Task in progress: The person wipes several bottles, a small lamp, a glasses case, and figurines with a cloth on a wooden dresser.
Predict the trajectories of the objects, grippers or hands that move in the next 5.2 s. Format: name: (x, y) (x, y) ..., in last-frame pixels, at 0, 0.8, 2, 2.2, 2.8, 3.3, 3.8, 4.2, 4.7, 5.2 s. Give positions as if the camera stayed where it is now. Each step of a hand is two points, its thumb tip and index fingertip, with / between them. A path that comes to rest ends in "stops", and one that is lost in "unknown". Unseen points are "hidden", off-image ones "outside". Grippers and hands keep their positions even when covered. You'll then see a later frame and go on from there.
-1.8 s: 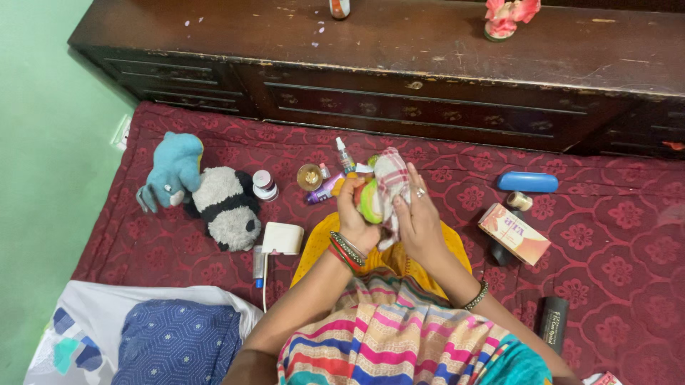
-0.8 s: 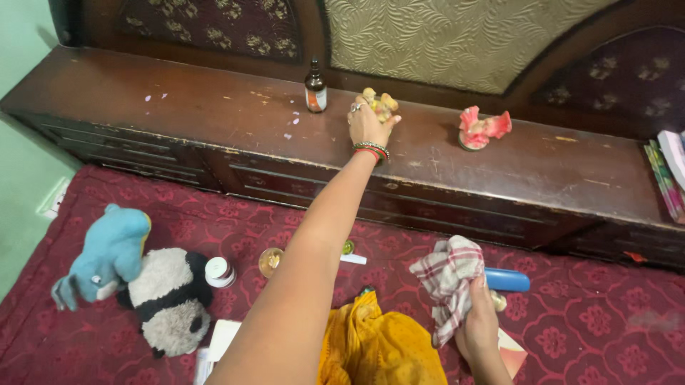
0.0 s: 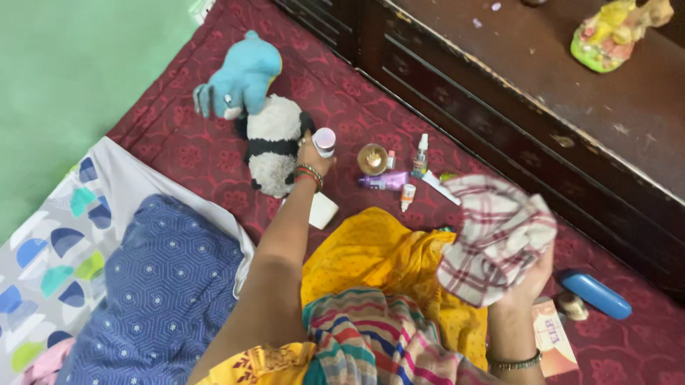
white and red checked cloth: (496, 240) (423, 136) (504, 243) (488, 256) (509, 273) (503, 259) (491, 309) (491, 255) (502, 267) (494, 246)
small blue jar with silver lid: (323, 141) hidden hidden hidden (509, 295) (498, 269) (528, 313) (546, 219) (586, 85) (588, 79)
left hand: (336, 157)/(305, 131) (443, 200)/(445, 175) (464, 291)/(501, 199) (503, 291)/(484, 194) (505, 286)/(519, 220) (523, 267)/(516, 246) (522, 340)/(573, 282) (535, 233)/(584, 199) (589, 112)/(604, 35) (336, 164)/(313, 127)
right hand: (555, 232)/(534, 204) (412, 191)/(426, 164) (500, 294)/(492, 260) (513, 266)/(499, 242) (515, 273)/(507, 244) (520, 263)/(512, 241) (520, 252)/(503, 233) (535, 223)/(521, 206) (546, 253)/(532, 235) (518, 246)/(499, 226)

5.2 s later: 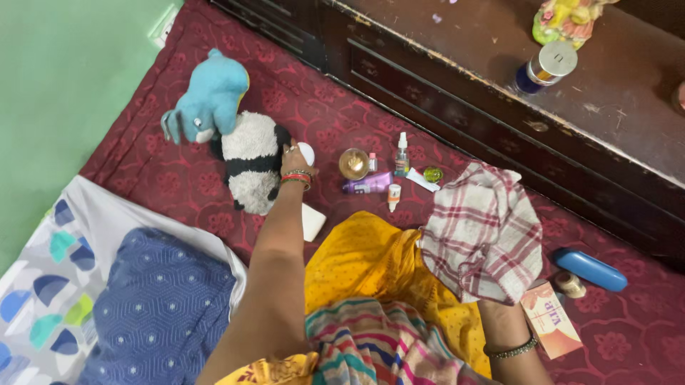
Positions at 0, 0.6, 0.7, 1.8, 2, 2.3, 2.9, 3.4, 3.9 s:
white and red checked cloth: (484, 233) (503, 225) (504, 197) (490, 198) (506, 228) (488, 250) (463, 248) (653, 92) (635, 74)
jar with white lid: (304, 155) (344, 147) (389, 158) (480, 245) (500, 278) (519, 267) (508, 218) outside outside
left hand: (319, 172)/(290, 138) (359, 161)/(332, 133) (401, 176)/(383, 140) (491, 247)/(474, 195) (499, 292)/(487, 219) (503, 260)/(481, 185) (497, 230)/(490, 168) outside outside
right hand: (508, 230)/(486, 212) (529, 223)/(512, 200) (491, 208)/(496, 192) (507, 266)/(516, 221) (534, 236)/(506, 204) (548, 230)/(511, 202) (499, 207)/(476, 192) outside/(683, 73) (629, 73)/(629, 80)

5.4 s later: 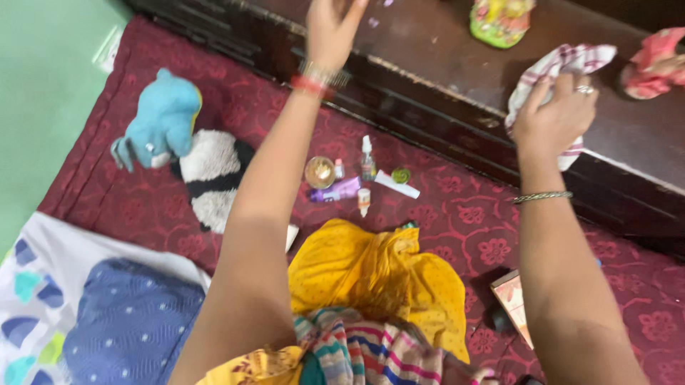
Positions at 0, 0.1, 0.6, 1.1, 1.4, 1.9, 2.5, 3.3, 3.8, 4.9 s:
white and red checked cloth: (548, 80) (547, 82) (546, 73) (525, 160) (469, 238) (441, 242) (471, 279) (463, 297) (469, 317) (499, 362)
small brass bowl lamp: (320, 172) (320, 172) (322, 166) (400, 197) (411, 212) (430, 238) (455, 272) (435, 264) (425, 259) (528, 321)
left hand: (345, 34)/(340, 27) (331, 89)/(323, 80) (338, 175)/(310, 153) (376, 183)/(414, 175) (409, 197)/(436, 197) (417, 211)/(451, 213) (441, 232)/(468, 238) (444, 228)/(452, 236) (413, 214)/(437, 216) (433, 230)/(437, 229)
right hand: (547, 86)/(556, 83) (548, 89)/(557, 84) (540, 81)/(549, 78) (583, 144)/(566, 124) (455, 261)/(461, 236) (437, 298)/(442, 277) (523, 269)/(495, 277) (423, 339)/(425, 318) (468, 316)/(481, 313) (528, 332)/(521, 320)

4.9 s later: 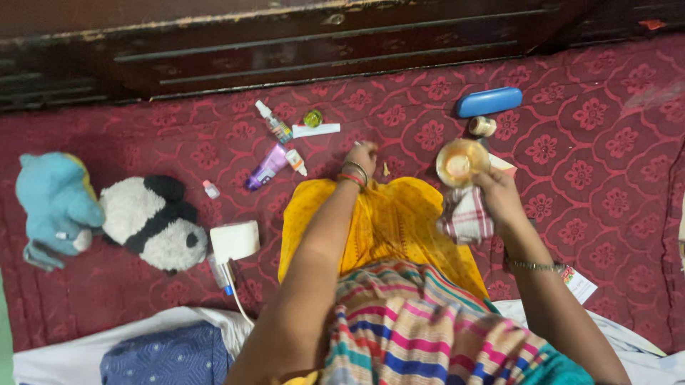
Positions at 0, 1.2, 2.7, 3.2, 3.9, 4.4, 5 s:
white and red checked cloth: (466, 214) (436, 152) (542, 123) (501, 154) (428, 145) (555, 186) (598, 22)
small brass bowl lamp: (462, 163) (421, 92) hidden outside stops
orange and cream cardboard box: (502, 167) (502, 167) (502, 167) (471, 153) (486, 133) (528, 125) outside
left hand: (369, 148)/(372, 146) (373, 39)/(360, 34) (430, 153)/(432, 118) (449, 177)/(456, 162) (427, 182)/(417, 136) (443, 144)/(471, 92) (511, 38)/outside
right hand: (473, 176)/(465, 172) (432, 103)/(424, 102) (549, 102)/(529, 92) (504, 173)/(500, 151) (421, 176)/(426, 143) (536, 184)/(598, 118) outside

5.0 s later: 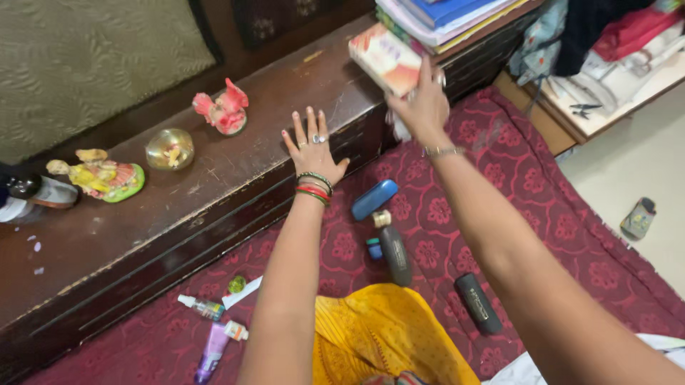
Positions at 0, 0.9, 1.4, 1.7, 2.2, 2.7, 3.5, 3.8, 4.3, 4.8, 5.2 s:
white and red checked cloth: (399, 126) (396, 205) (349, 266) (327, 269) (394, 223) (390, 339) (362, 111) (349, 76) (395, 87) (382, 79) (488, 263)
blue glasses case: (374, 199) (381, 196) (354, 234) (354, 326) (352, 310) (350, 274) (358, 51) (351, 23) (388, 15) (383, 1) (383, 1)
left hand: (347, 160)/(316, 110) (348, 166)/(320, 110) (348, 257)/(350, 228) (332, 286)/(346, 253) (325, 295)/(360, 259) (328, 264)/(344, 228) (343, 127)/(315, 79) (343, 128)/(313, 79) (345, 126)/(313, 80) (346, 124)/(312, 76) (351, 157)/(316, 107)
right hand: (386, 97)/(429, 52) (393, 212)/(403, 193) (350, 293)/(344, 253) (332, 294)/(325, 252) (396, 242)/(393, 222) (368, 341)/(389, 297) (379, 74)/(370, 83) (368, 42)/(367, 45) (406, 43)/(407, 61) (390, 52)/(394, 44) (492, 245)/(494, 238)

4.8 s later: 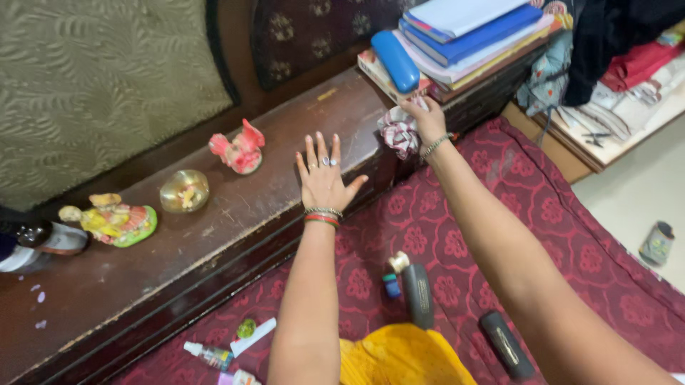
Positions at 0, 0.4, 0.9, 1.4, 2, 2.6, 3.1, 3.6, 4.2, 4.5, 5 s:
white and red checked cloth: (398, 130) (522, 312) (490, 324) (389, 345) (377, 296) (442, 247) (450, 227) (455, 213) (431, 330) (427, 339) (315, 364)
black glasses case with flat ends: (505, 344) (505, 344) (477, 333) (401, 382) (393, 384) (403, 190) (422, 41) hidden hidden hidden hidden
dark grey rounded glasses case: (417, 295) (417, 295) (417, 295) (417, 295) (417, 295) (417, 295) (417, 295) (417, 295) (408, 295) (344, 328) outside
left hand: (367, 177)/(333, 133) (373, 209)/(336, 161) (403, 332)/(395, 304) (372, 339)/(398, 324) (360, 345)/(392, 335) (393, 181)/(368, 159) (390, 164)/(359, 115) (393, 166)/(357, 118) (387, 264)/(362, 228) (318, 341)/(328, 305) outside/(336, 359)
right hand: (406, 106)/(408, 98) (524, 293)/(525, 284) (465, 331)/(483, 305) outside/(374, 376) (385, 341)/(377, 321) (420, 241)/(441, 199) (430, 72)/(440, 39) (428, 185)/(447, 181) (408, 306)/(422, 290) (431, 331)/(423, 310) outside/(303, 375)

